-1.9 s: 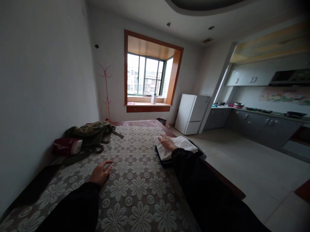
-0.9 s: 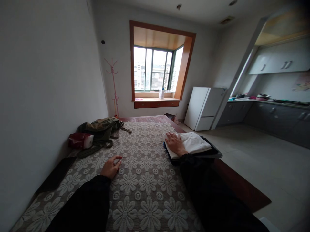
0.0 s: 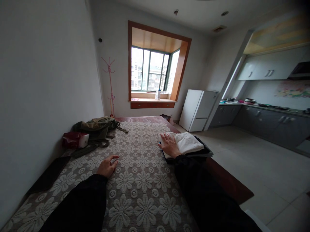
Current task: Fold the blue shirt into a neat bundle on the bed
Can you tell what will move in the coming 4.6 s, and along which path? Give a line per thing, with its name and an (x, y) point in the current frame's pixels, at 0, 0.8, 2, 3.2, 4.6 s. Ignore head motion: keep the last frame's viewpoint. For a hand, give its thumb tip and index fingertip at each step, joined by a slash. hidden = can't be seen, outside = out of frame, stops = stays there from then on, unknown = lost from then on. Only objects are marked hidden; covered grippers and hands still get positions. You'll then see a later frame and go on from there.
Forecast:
right hand: (159, 145)/(161, 134) (160, 145)/(162, 136) (159, 140)/(158, 138) (149, 177)/(149, 165) (179, 159)/(177, 159)

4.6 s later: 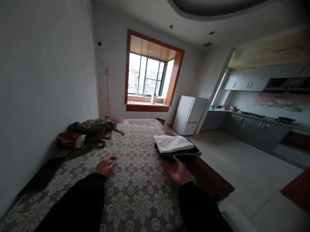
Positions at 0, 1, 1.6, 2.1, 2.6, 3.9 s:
folded white garment: (173, 143) (177, 130) (130, 143) (100, 152) stops
stack of folded dark clothes: (179, 154) (181, 139) (86, 140) (94, 139) stops
blue marathon shirt: hidden (169, 146) (102, 129) (101, 132) (101, 132) (104, 133)
left hand: (114, 162)/(116, 160) (114, 163)/(116, 160) (115, 164)/(117, 161) (116, 163)/(118, 164) (116, 162)/(118, 163) (107, 153)/(107, 151)
right hand: (172, 158)/(170, 159) (177, 130)/(177, 133) (112, 147)/(109, 143) (116, 153)/(111, 142) (115, 154)/(111, 143) (118, 151)/(111, 142)

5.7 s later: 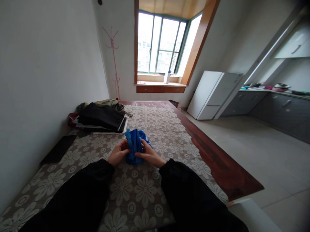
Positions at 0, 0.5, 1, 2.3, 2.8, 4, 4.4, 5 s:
blue marathon shirt: (135, 146) (135, 146) (136, 146) (137, 144) (136, 144) (137, 146) (138, 146) (141, 166)
right hand: (134, 156)/(135, 140) (136, 156)/(134, 142) (136, 154)/(135, 143) (168, 136)/(169, 129) (170, 136)/(170, 128) (176, 133)/(174, 134) (177, 133)/(176, 135) unknown

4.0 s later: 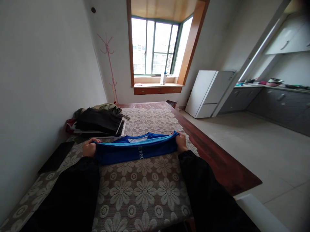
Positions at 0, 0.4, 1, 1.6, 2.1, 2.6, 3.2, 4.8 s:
blue marathon shirt: (136, 149) (136, 149) (139, 170) (145, 191) (140, 180) (142, 174) (144, 179) hidden
left hand: (98, 142)/(98, 143) (97, 141)/(97, 142) (79, 185)/(78, 189) (100, 195)/(103, 194) (106, 152)/(106, 152) (114, 146)/(114, 146) outside/(98, 220) unknown

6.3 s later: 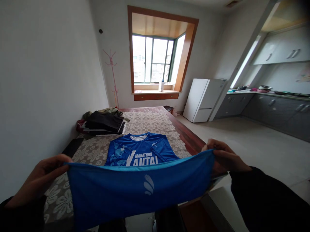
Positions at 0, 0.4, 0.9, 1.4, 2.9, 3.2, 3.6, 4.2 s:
blue marathon shirt: (141, 175) (139, 162) stops
right hand: (212, 150)/(211, 151) (165, 131)/(168, 131) (165, 134)/(165, 131) (165, 137)/(161, 132) (185, 164)/(183, 157) (182, 166)/(179, 160) (187, 174)/(183, 169) (190, 180)/(188, 179)

